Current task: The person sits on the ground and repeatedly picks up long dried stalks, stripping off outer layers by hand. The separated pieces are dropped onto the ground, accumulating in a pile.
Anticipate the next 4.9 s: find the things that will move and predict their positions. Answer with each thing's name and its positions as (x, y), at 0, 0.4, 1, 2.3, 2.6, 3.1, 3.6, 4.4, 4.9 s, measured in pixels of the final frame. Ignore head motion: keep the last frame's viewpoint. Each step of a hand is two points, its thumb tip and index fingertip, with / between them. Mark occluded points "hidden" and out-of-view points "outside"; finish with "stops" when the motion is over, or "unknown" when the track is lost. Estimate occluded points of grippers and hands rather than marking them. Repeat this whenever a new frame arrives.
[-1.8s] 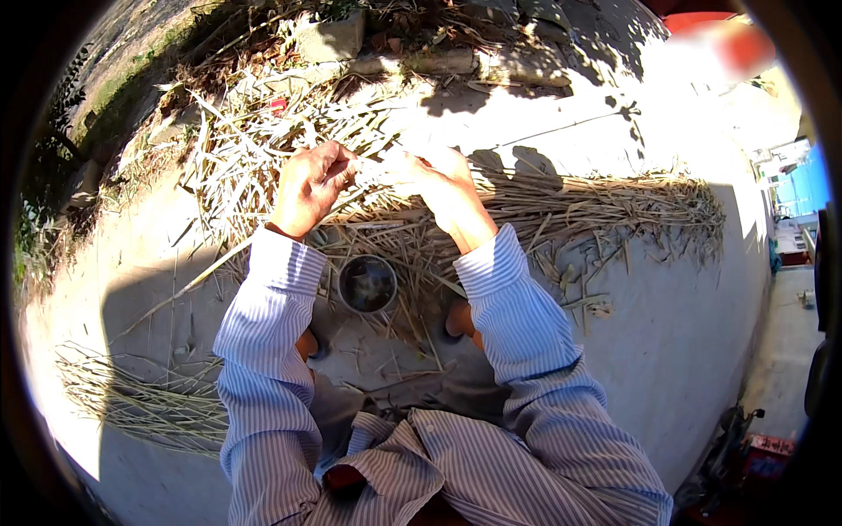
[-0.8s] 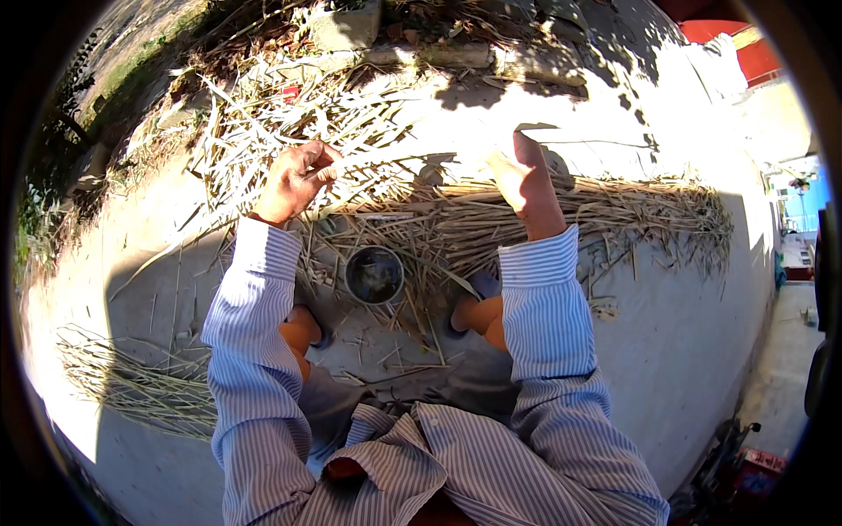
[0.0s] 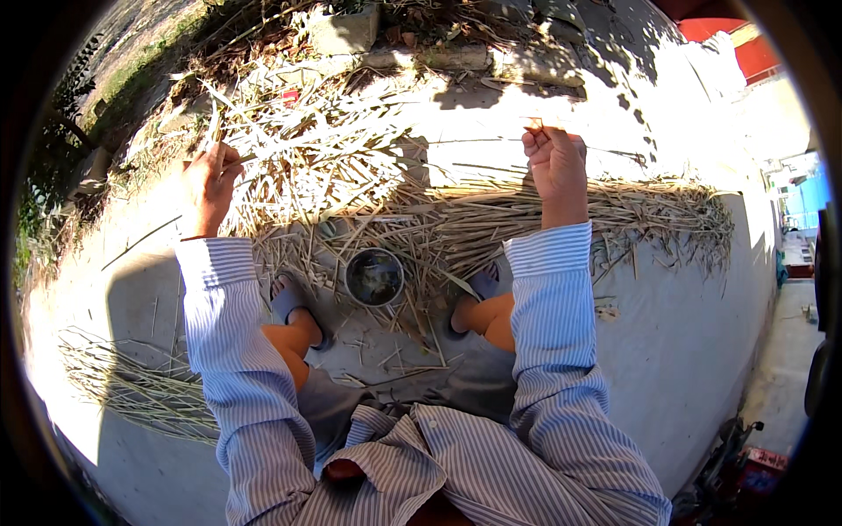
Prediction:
long dried reed stalk: (395, 142) (395, 144) (398, 153) (373, 155) (388, 150) (386, 141) (390, 151) (384, 155) (379, 150)
left hand: (244, 166)/(237, 160) (374, 158)/(366, 147) (302, 121)/(300, 120) (312, 159)/(305, 149) (272, 133)/(273, 132) (283, 167)/(274, 163) (377, 156)/(366, 150) (353, 163)/(346, 159) (292, 150)/(275, 137)
right hand: (544, 119)/(536, 122) (467, 130)/(456, 119) (490, 135)/(481, 124) (507, 128)/(494, 132) (506, 125)/(480, 115) (519, 124)/(514, 135) (464, 132)/(453, 122) (477, 122)/(474, 113) (475, 119)/(472, 115)

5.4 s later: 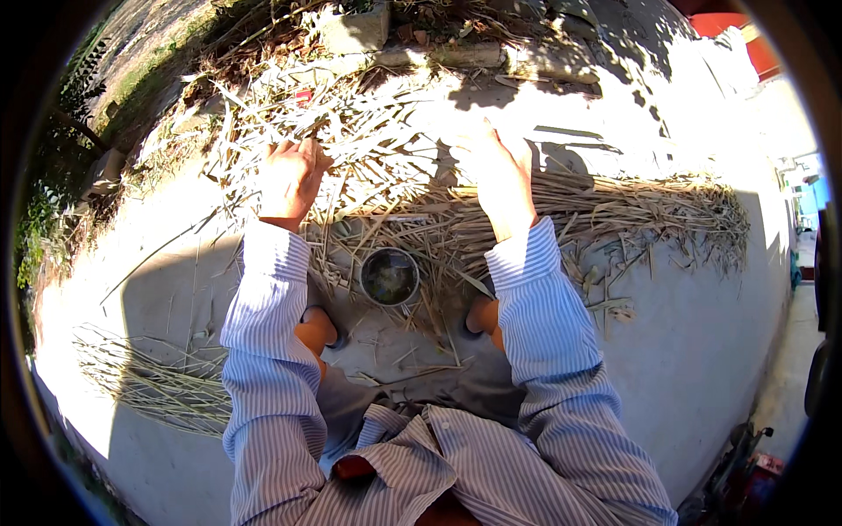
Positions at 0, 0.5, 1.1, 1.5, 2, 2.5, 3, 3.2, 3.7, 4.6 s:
long dried reed stalk: (401, 147) (415, 153) (410, 147) (393, 160) (390, 168) (399, 161) (398, 159) (388, 164) (370, 170) (341, 166)
left hand: (327, 162)/(317, 153) (389, 167)/(372, 164) (316, 199)/(306, 191) (386, 168)/(376, 166) (267, 135)/(265, 138) (379, 174)/(383, 164) (373, 171)/(371, 168) (344, 182)/(336, 178) (349, 177)/(338, 175) (323, 179)/(312, 175)
right hand: (487, 121)/(471, 117) (469, 124)/(458, 121) (520, 110)/(530, 131) (471, 116)/(456, 121) (483, 126)/(463, 116) (461, 132)/(449, 126) (458, 125)/(454, 120) (497, 117)/(491, 119) (531, 109)/(518, 121) (436, 112)/(428, 114)

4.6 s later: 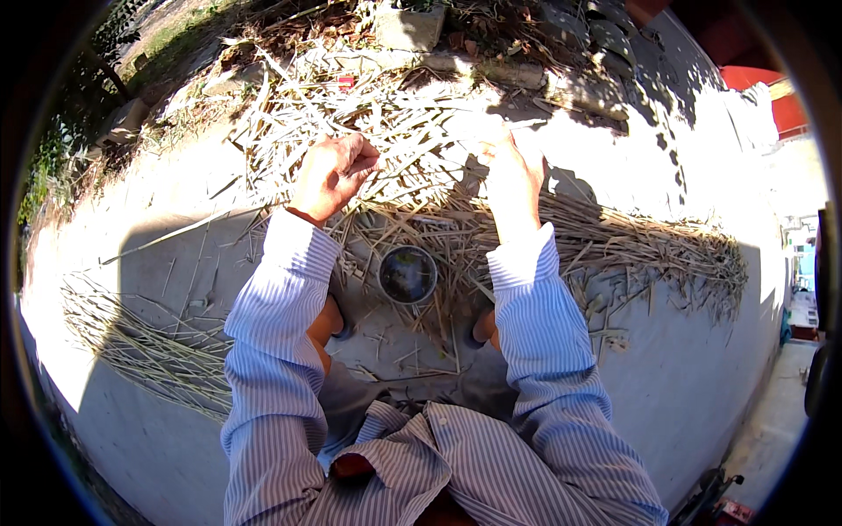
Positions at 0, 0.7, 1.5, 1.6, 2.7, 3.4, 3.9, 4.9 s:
long dried reed stalk: (401, 155) (246, 217) (156, 363) hidden hidden hidden hidden hidden
long dried reed stalk: hidden hidden hidden hidden hidden (570, 231) (590, 216) (605, 206)
left hand: (379, 164)/(369, 158) (350, 178)/(343, 175) (217, 360)/(217, 353) (217, 362)/(217, 356) (290, 357)/(278, 338) (280, 328)/(273, 316) (255, 284)/(253, 272) (553, 199)/(544, 181)
right hand: (502, 124)/(492, 123) (484, 143)/(473, 139) (472, 157)/(462, 146) (519, 146)/(507, 134) (555, 243)/(556, 240) (555, 238)/(558, 230) (581, 220)/(588, 217) (657, 238)/(644, 229)

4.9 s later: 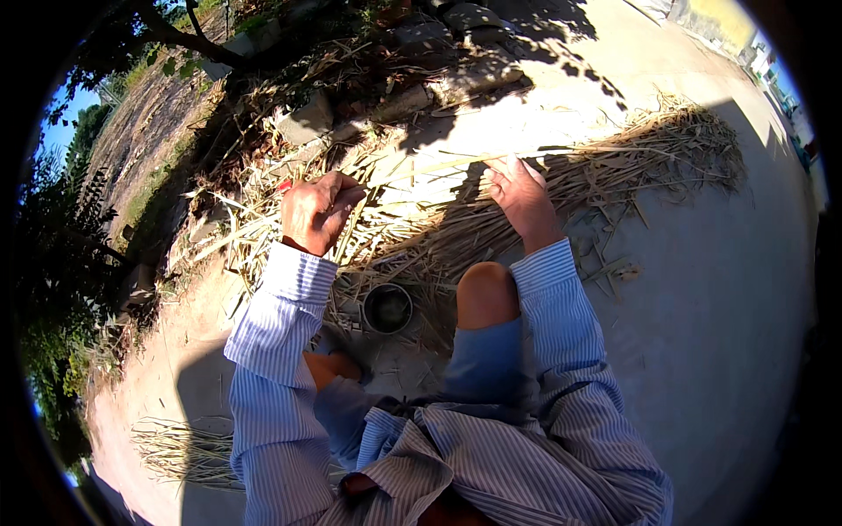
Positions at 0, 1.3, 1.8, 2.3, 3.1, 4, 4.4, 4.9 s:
long dried reed stalk: (434, 167) (349, 168) (361, 159) (360, 164) (349, 177) (344, 174) (332, 180) (343, 185)
left hand: (362, 195)/(350, 189) (299, 216)/(291, 221) (310, 228)/(298, 221) (293, 237)/(281, 239) (293, 231)/(288, 233) (293, 227)/(290, 232) (302, 209)/(292, 204) (238, 200)/(238, 199)
right hand: (515, 154)/(500, 157) (390, 179)/(398, 158) (382, 143)/(381, 148) (406, 130)/(407, 139) (401, 128)/(396, 137) (403, 136)/(399, 130) (359, 148)/(363, 152) (394, 132)/(395, 145)

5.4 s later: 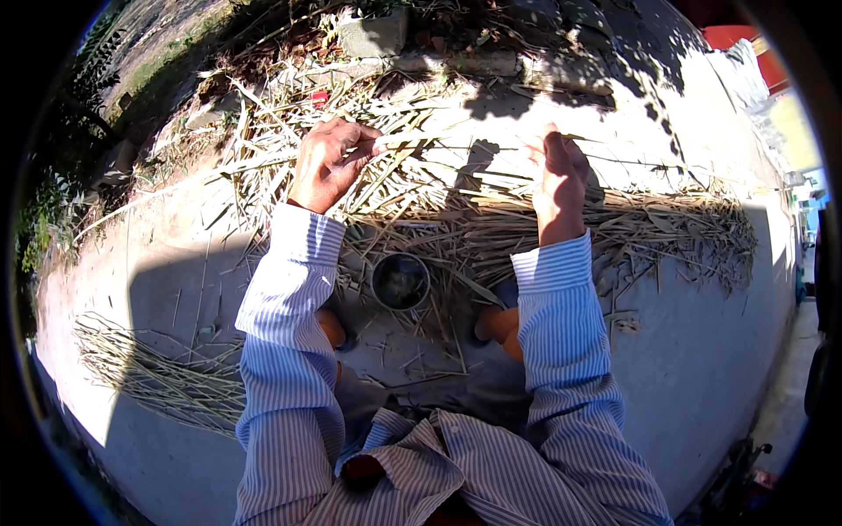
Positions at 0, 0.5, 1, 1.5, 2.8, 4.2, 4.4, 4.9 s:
long dried reed stalk: (434, 135) (436, 136) (459, 138) (438, 144) (445, 138) (428, 143) stops
left hand: (383, 150)/(373, 137) (343, 124)/(319, 107) (317, 148)/(308, 148) (391, 165)/(379, 157) (410, 154)/(409, 137) (359, 126)/(357, 127) (280, 113)/(277, 113) (354, 160)/(350, 162)
right hand: (553, 121)/(539, 131) (556, 130)/(547, 129) (545, 120)/(529, 127) (512, 127)/(500, 127) (504, 126)/(493, 123) (524, 132)/(521, 122) (526, 129)/(519, 123) (530, 121)/(534, 138)

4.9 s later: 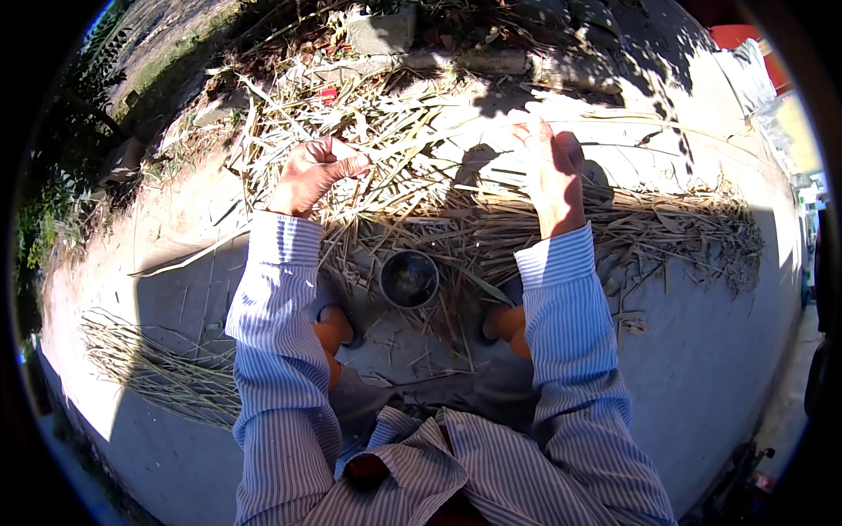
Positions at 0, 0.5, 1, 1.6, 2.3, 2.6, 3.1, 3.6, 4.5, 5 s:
long dried reed stalk: (434, 141) (442, 142) (432, 155) (430, 162) (416, 155) (415, 156) (418, 159) (438, 148) (427, 149) (419, 148)
broad dried leaf sheath: hidden hidden hidden hidden hidden hidden hidden hidden (509, 94) (195, 85)
left hand: (362, 158)/(358, 159) (397, 171)/(385, 162) (381, 185)/(372, 172) (294, 120)/(282, 121) (296, 134)/(292, 134) (361, 182)/(351, 165) (299, 117)/(296, 121) (395, 173)/(377, 169) (427, 156)/(419, 147) (231, 126)/(226, 129)
right hand: (539, 118)/(543, 136) (481, 129)/(468, 127) (517, 124)/(499, 123) (509, 134)/(497, 127) (512, 125)/(506, 125) (515, 124)/(505, 124) (526, 123)/(516, 117) (523, 116)/(517, 120) (470, 134)/(461, 136) (505, 130)/(497, 126)

